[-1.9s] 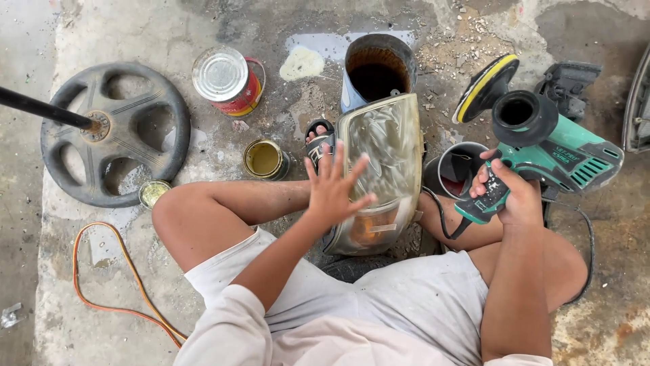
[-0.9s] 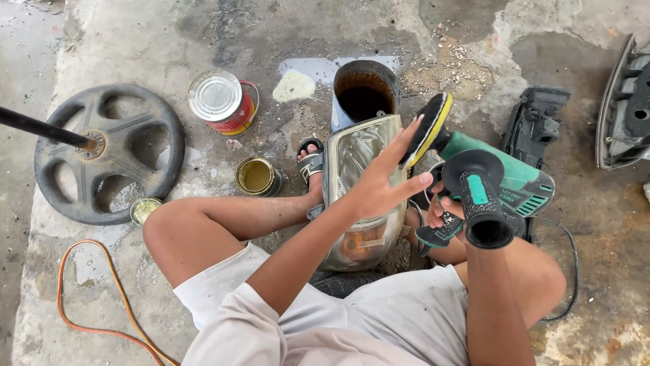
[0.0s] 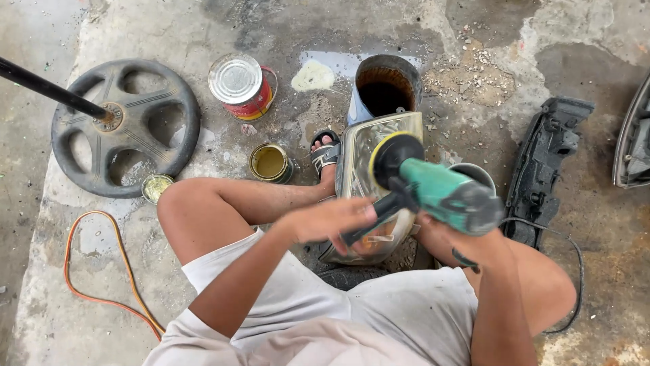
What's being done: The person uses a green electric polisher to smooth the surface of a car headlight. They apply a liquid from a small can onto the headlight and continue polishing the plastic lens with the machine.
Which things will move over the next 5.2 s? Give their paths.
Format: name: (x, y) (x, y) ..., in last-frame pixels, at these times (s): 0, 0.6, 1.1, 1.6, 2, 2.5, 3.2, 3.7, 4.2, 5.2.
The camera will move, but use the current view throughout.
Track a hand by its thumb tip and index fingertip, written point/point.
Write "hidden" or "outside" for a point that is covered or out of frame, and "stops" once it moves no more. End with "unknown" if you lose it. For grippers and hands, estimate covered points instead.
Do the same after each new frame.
green electric polisher: (432, 191) (399, 195) (402, 203) (381, 207) (391, 211) (417, 217) (392, 216) (354, 210) (382, 213) (439, 180)
left hand: (379, 210)/(383, 207) (374, 225)/(375, 219) (376, 231)/(375, 232) (353, 231)/(350, 231) (359, 226)/(355, 214) (382, 230)/(365, 215) (360, 232)/(343, 217) (327, 229)/(317, 214) (349, 227)/(336, 210) (399, 189)/(378, 182)
right hand: (427, 222)/(441, 239) (405, 223)/(417, 221) (411, 230)/(423, 233) (391, 243)/(396, 208) (404, 258)/(412, 236) (424, 262)/(426, 251) (400, 260)/(407, 243) (366, 254)/(379, 225) (398, 263)/(396, 244) (456, 228)/(460, 207)

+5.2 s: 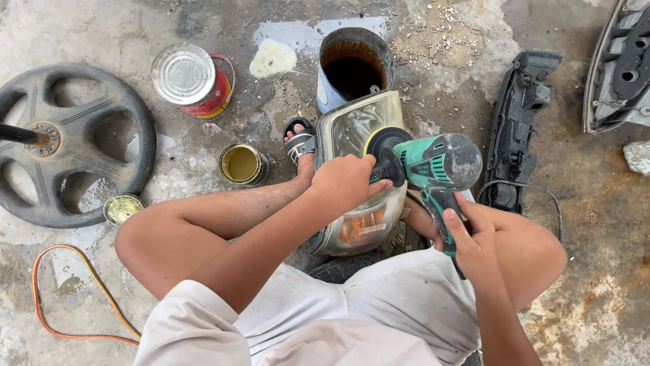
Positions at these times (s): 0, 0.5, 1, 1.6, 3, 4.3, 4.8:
green electric polisher: (427, 165) (423, 135) (425, 112) (428, 96) (433, 191) (430, 118) (424, 88)
left hand: (386, 181)/(363, 174) (385, 158)/(362, 154) (386, 137)/(366, 131) (388, 124)/(367, 118) (398, 207)/(370, 196) (388, 143)/(365, 137) (387, 117)/(366, 107)
right hand: (449, 212)/(450, 188) (452, 182)/(453, 157) (455, 158)/(455, 134) (458, 141)/(456, 117) (453, 235)/(440, 229) (458, 164)/(456, 140) (454, 130)/(451, 108)

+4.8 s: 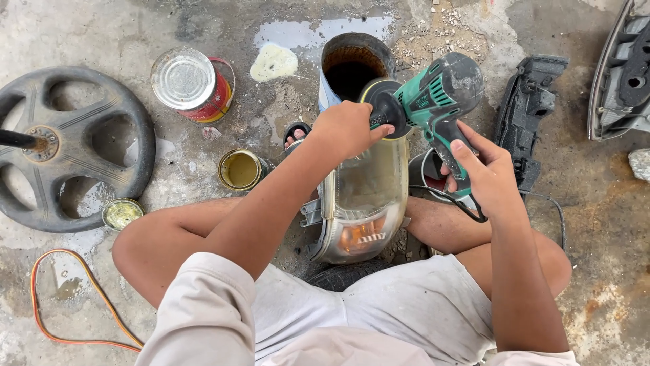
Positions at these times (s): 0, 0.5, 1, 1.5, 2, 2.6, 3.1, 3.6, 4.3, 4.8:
green electric polisher: (427, 99) (428, 117) (431, 161) (433, 190) (429, 202) (429, 151) (432, 117) (432, 98) (425, 134) (379, 119)
left hand: (388, 128)/(367, 116) (389, 143)/(366, 133) (393, 184)/(366, 178) (399, 210)/(371, 205) (395, 221)/(367, 217) (390, 176)/(363, 171) (392, 146)/(367, 138) (393, 129)/(368, 125) (387, 163)/(362, 154) (353, 154)/(329, 147)
right hand: (457, 143)/(454, 120) (455, 165)/(454, 140) (461, 210)/(460, 184) (458, 237)/(455, 219) (454, 249)/(446, 237) (458, 201)/(458, 177) (463, 165)/(460, 141) (466, 142)/(461, 120) (456, 180)/(455, 154) (416, 163)/(413, 137)

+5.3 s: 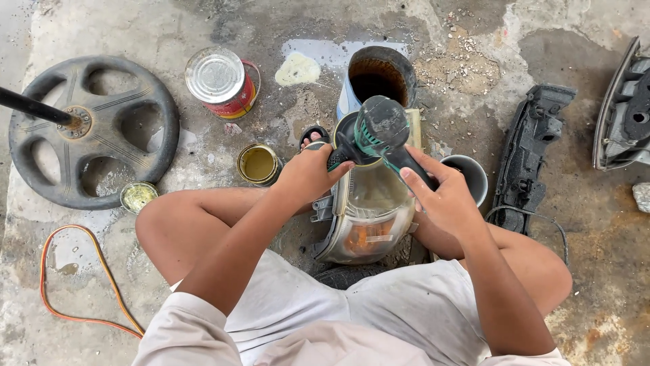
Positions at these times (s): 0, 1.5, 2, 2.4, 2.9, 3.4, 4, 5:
green electric polisher: (376, 132) (363, 219) (357, 240) (369, 251) (358, 245) (361, 244) (405, 246) (367, 252)
left hand: (350, 164)/(330, 163) (341, 248)/(325, 236) (330, 271)/(324, 256) (347, 282)/(334, 271) (333, 270)/(317, 259) (329, 260)/(310, 248) (328, 236)/(347, 230) (309, 271)/(314, 249)
right hand: (407, 174)/(405, 150) (396, 264)/(397, 232) (391, 283)/(394, 250) (406, 292)/(406, 258) (391, 288)/(394, 251) (375, 295)/(378, 270) (394, 294)/(388, 288) (381, 306)/(380, 290)

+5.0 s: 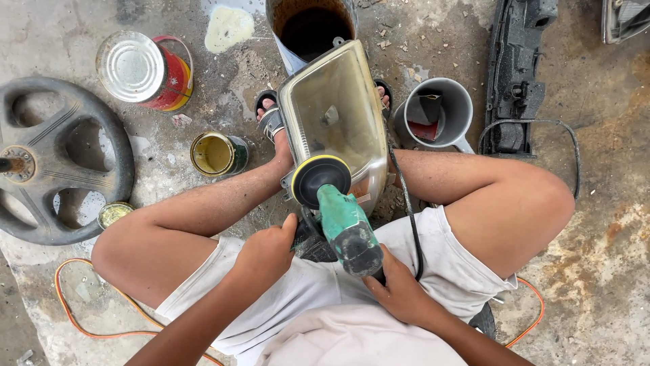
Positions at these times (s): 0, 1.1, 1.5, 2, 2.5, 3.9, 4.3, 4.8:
green electric polisher: (343, 221) (358, 212) (343, 217) (384, 202) (400, 196) (395, 201) (392, 204) (384, 208)
left hand: (289, 255)/(288, 232) (296, 238)/(300, 217) (292, 249)/(289, 226) (312, 216)/(318, 201) (327, 203)/(331, 191) (322, 204)/(328, 196) (317, 207)/(325, 195) (313, 214)/(319, 197)
right hand: (366, 275)/(363, 258) (356, 263)/(363, 246) (348, 255)/(349, 225) (370, 242)/(378, 264) (370, 235)/(377, 258) (369, 240)/(372, 260) (373, 247)/(380, 266) (370, 250)/(383, 269)

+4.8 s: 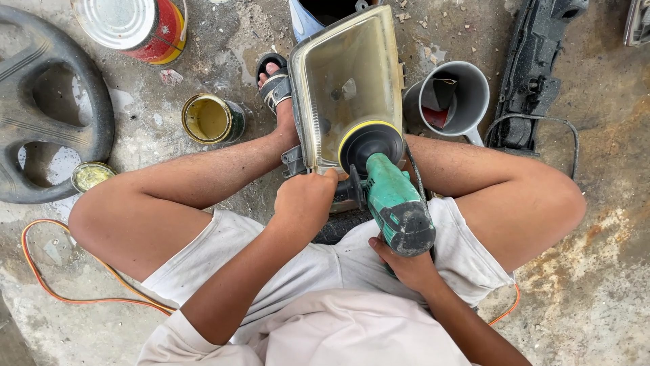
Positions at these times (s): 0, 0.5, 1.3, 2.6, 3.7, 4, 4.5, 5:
green electric polisher: (392, 196) (388, 197) (382, 199) (373, 200) (358, 203) (353, 203) (343, 205) (335, 207)
left hand: (318, 196)/(325, 179) (318, 202)/(324, 182) (313, 206)/(318, 185) (307, 216)/(311, 189) (300, 224)/(300, 193) (297, 225)/(297, 195) (293, 226)/(294, 198) (291, 227)/(290, 203)
right hand: (372, 238)/(384, 257) (371, 241)/(381, 258) (365, 233)/(380, 251) (359, 242)/(368, 236) (355, 248)/(356, 220) (354, 249)/(352, 217) (343, 255)/(344, 222) (338, 255)/(340, 224)

